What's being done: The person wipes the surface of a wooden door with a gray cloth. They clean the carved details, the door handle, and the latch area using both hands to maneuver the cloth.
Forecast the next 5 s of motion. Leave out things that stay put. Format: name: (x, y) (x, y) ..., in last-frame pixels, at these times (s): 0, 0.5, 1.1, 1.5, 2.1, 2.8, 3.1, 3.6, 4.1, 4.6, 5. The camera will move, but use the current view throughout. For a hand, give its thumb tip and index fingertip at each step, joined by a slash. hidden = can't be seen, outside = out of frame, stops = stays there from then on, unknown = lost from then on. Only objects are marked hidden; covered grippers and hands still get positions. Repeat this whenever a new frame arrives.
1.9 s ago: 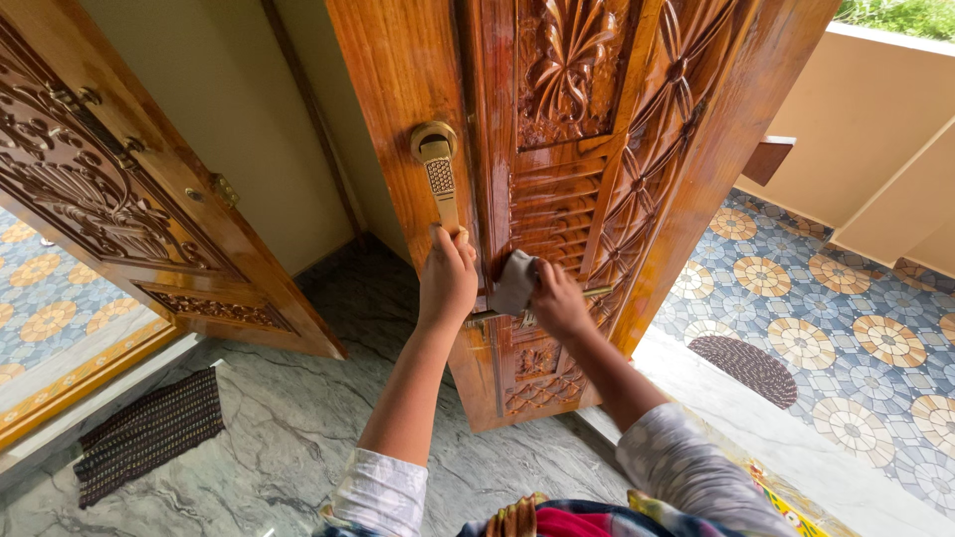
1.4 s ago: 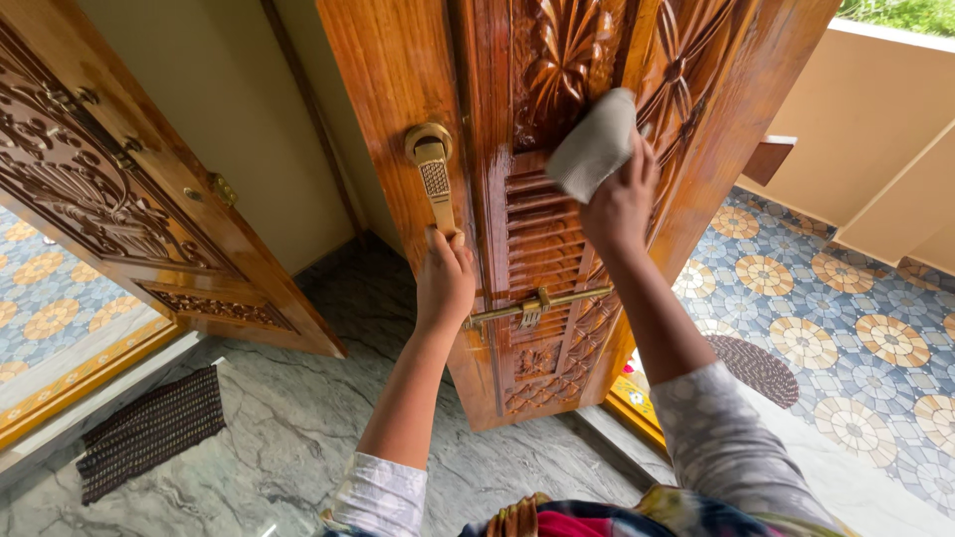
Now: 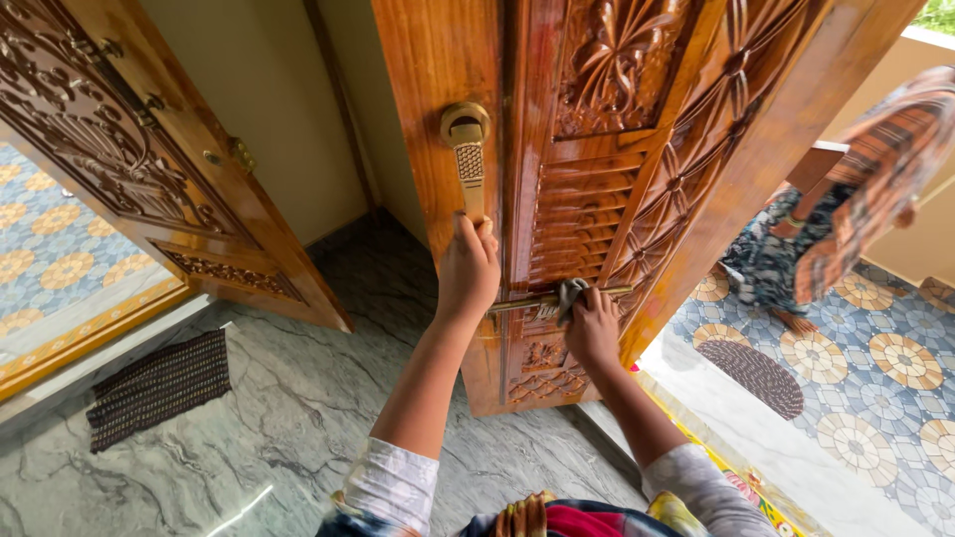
gray cloth: (571, 295) (504, 286) (549, 301) (672, 176) (665, 98) outside outside outside (631, 95) (573, 16) (479, 75)
right hand: (579, 313)/(582, 299) (505, 319)/(500, 300) (577, 306)/(574, 296) (654, 207)/(668, 180) unknown

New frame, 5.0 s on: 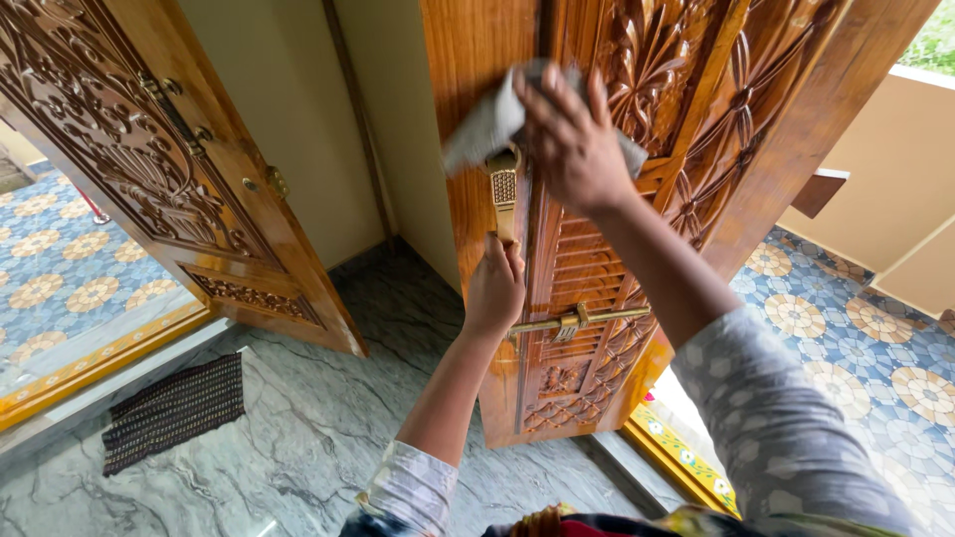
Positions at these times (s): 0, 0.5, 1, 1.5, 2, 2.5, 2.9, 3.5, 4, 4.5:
gray cloth: (507, 116) (520, 129) (531, 227) (528, 209) (553, 338) (547, 180) (504, 215) (521, 243) (496, 177) (502, 271)
left hand: (515, 254)/(494, 235) (514, 249)/(502, 247) (514, 252)/(508, 248) (477, 267)/(476, 257) (466, 451)/(461, 465) (428, 458)/(426, 461) (422, 441)/(421, 434) (495, 260)/(493, 252) (461, 189)/(457, 179) (490, 280)/(487, 272)
right hand: (534, 145)/(522, 115) (530, 169)/(525, 143) (531, 265)/(526, 250) (531, 261)/(514, 231) (567, 333)/(566, 324) (535, 222)/(527, 193) (503, 302)/(486, 270) (531, 279)/(528, 256) (509, 181)/(527, 176) (512, 281)/(520, 276)

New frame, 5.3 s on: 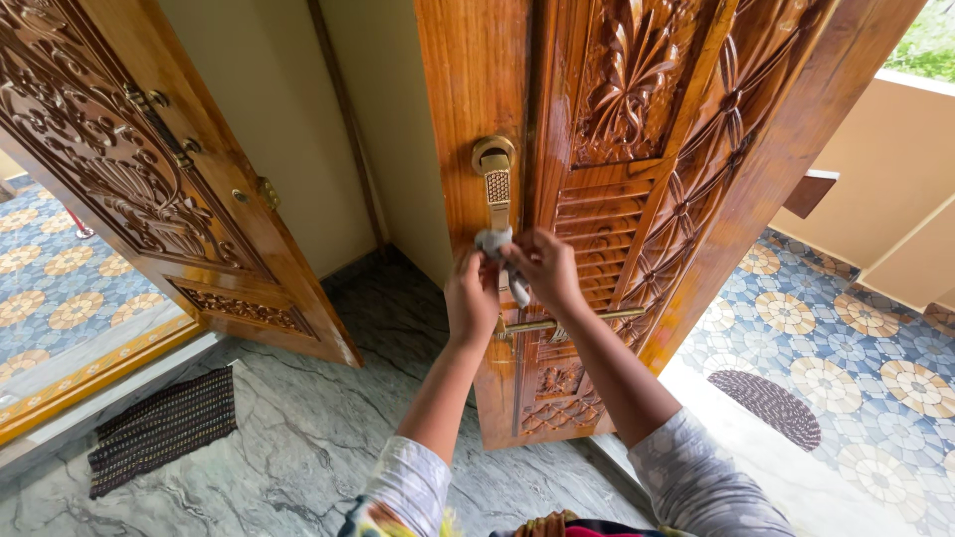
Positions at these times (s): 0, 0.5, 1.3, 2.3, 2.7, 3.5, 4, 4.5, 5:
gray cloth: (500, 254) (495, 171) (493, 182) (491, 186) (501, 261) (640, 183) (647, 139) (662, 134) (724, 91)
left hand: (495, 263)/(489, 260) (496, 186)/(491, 197) (493, 211)/(491, 218) (482, 229)/(485, 202) (485, 275)/(487, 268) (507, 263)/(508, 270) (508, 261)/(506, 270) (508, 253)/(502, 265) (503, 255)/(500, 265)
right hand: (508, 249)/(515, 252) (506, 183)/(519, 175) (505, 202)/(517, 198) (496, 198)/(510, 185) (514, 274)/(513, 256) (609, 195)/(620, 160) (582, 151)/(612, 104) (573, 165)/(601, 104) (681, 94)/(750, 48)

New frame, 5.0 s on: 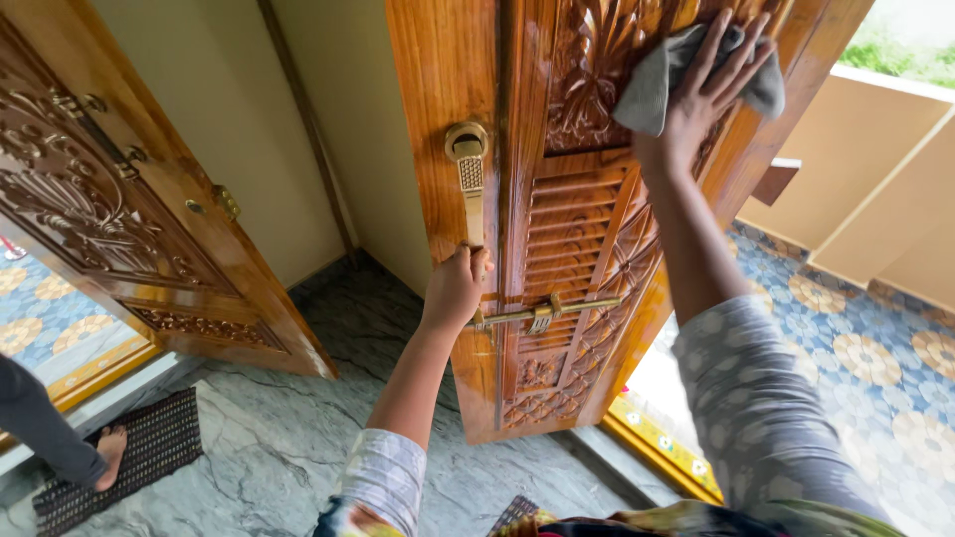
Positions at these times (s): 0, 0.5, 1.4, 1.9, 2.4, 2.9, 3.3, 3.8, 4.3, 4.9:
gray cloth: (689, 78) (638, 9) outside outside (591, 258) (577, 290) (674, 160) (610, 107) outside (577, 73)
left hand: (482, 251)/(479, 261) (472, 253)/(470, 260) (473, 251)/(469, 259) (472, 252)/(469, 261) (476, 255)/(470, 260) (558, 298)/(556, 282) (477, 236)/(472, 244) (465, 237)/(437, 235) (456, 250)/(437, 257) (453, 242)/(435, 249)
right hand: (648, 81)/(712, 34) (636, 31)/outside (660, 39)/(651, 2) (723, 31)/(729, 1) (590, 269)/(588, 253) (613, 256)/(597, 245) (691, 163)/(681, 147) (541, 155)/(544, 103) (535, 43)/outside (541, 88)/(522, 54)

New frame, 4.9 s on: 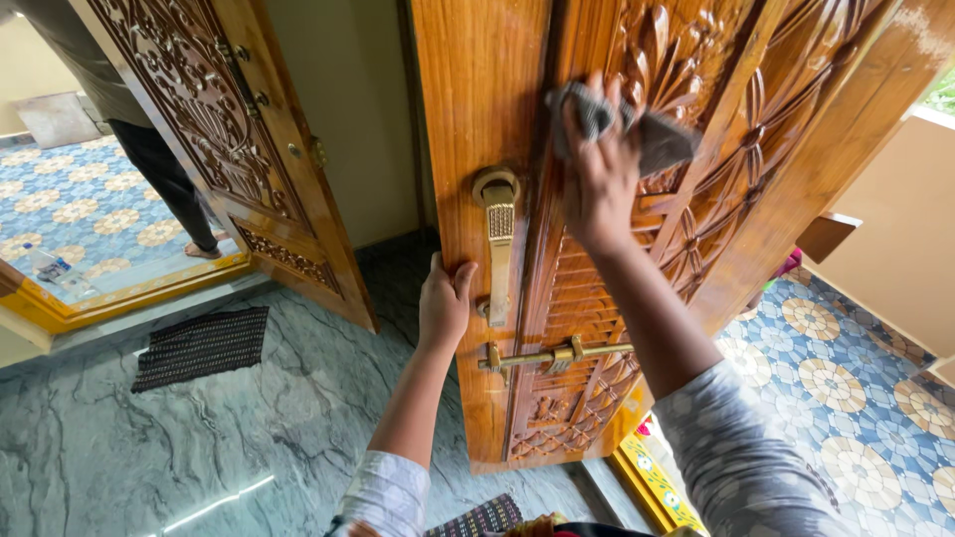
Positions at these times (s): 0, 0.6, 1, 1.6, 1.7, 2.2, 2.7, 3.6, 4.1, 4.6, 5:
gray cloth: (619, 127) (512, 224) (497, 219) (638, 115) (606, 136) (493, 179) (557, 203) (615, 168) (491, 13) (893, 103) (704, 264)
left hand: (471, 260)/(458, 261) (469, 264)/(456, 258) (468, 261)/(444, 246) (464, 257)/(444, 246) (466, 256)/(445, 245) (466, 255)/(441, 242) (468, 256)/(444, 241) (468, 258)/(448, 246) (470, 253)/(454, 244) (462, 258)/(434, 242) (465, 258)/(435, 243)
right hand: (582, 134)/(563, 99) (500, 231)/(495, 214) (468, 229)/(460, 203) (626, 135)/(653, 107) (604, 144)/(623, 118) (511, 208)/(501, 188) (569, 166)/(553, 159) (542, 196)/(561, 144) (460, 71)/(472, 11) (809, 44)/(899, 15) (637, 260)/(702, 243)

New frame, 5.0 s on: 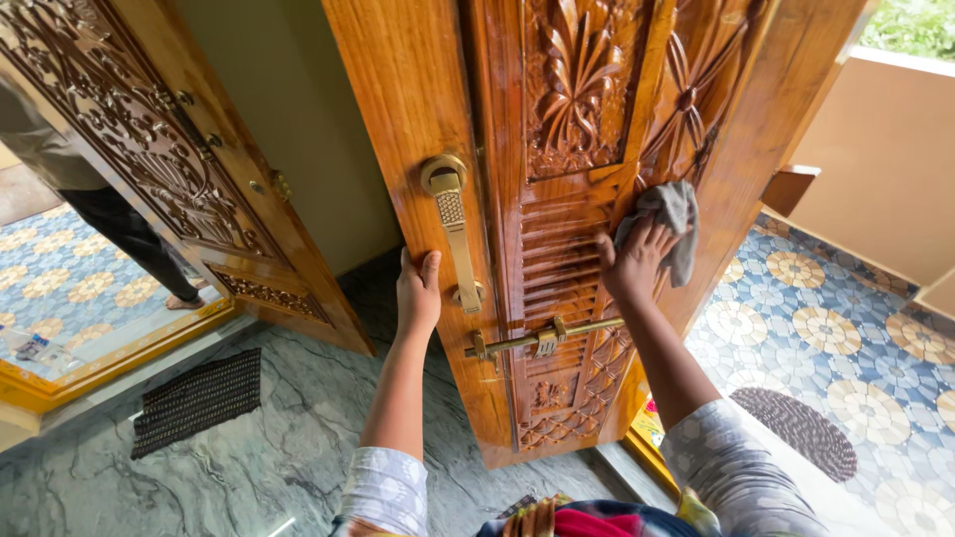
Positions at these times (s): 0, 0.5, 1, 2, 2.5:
gray cloth: (666, 224) (623, 109) (593, 75) (569, 135) (550, 191)
left hand: (435, 253)/(406, 244) (434, 252)/(422, 246) (434, 251)/(425, 248) (440, 251)/(428, 245) (436, 246)/(417, 238)
right hand: (603, 230)/(661, 204) (531, 172)/(595, 85) (555, 131)/(576, 94) (521, 175)/(542, 115) (540, 212)/(544, 186)

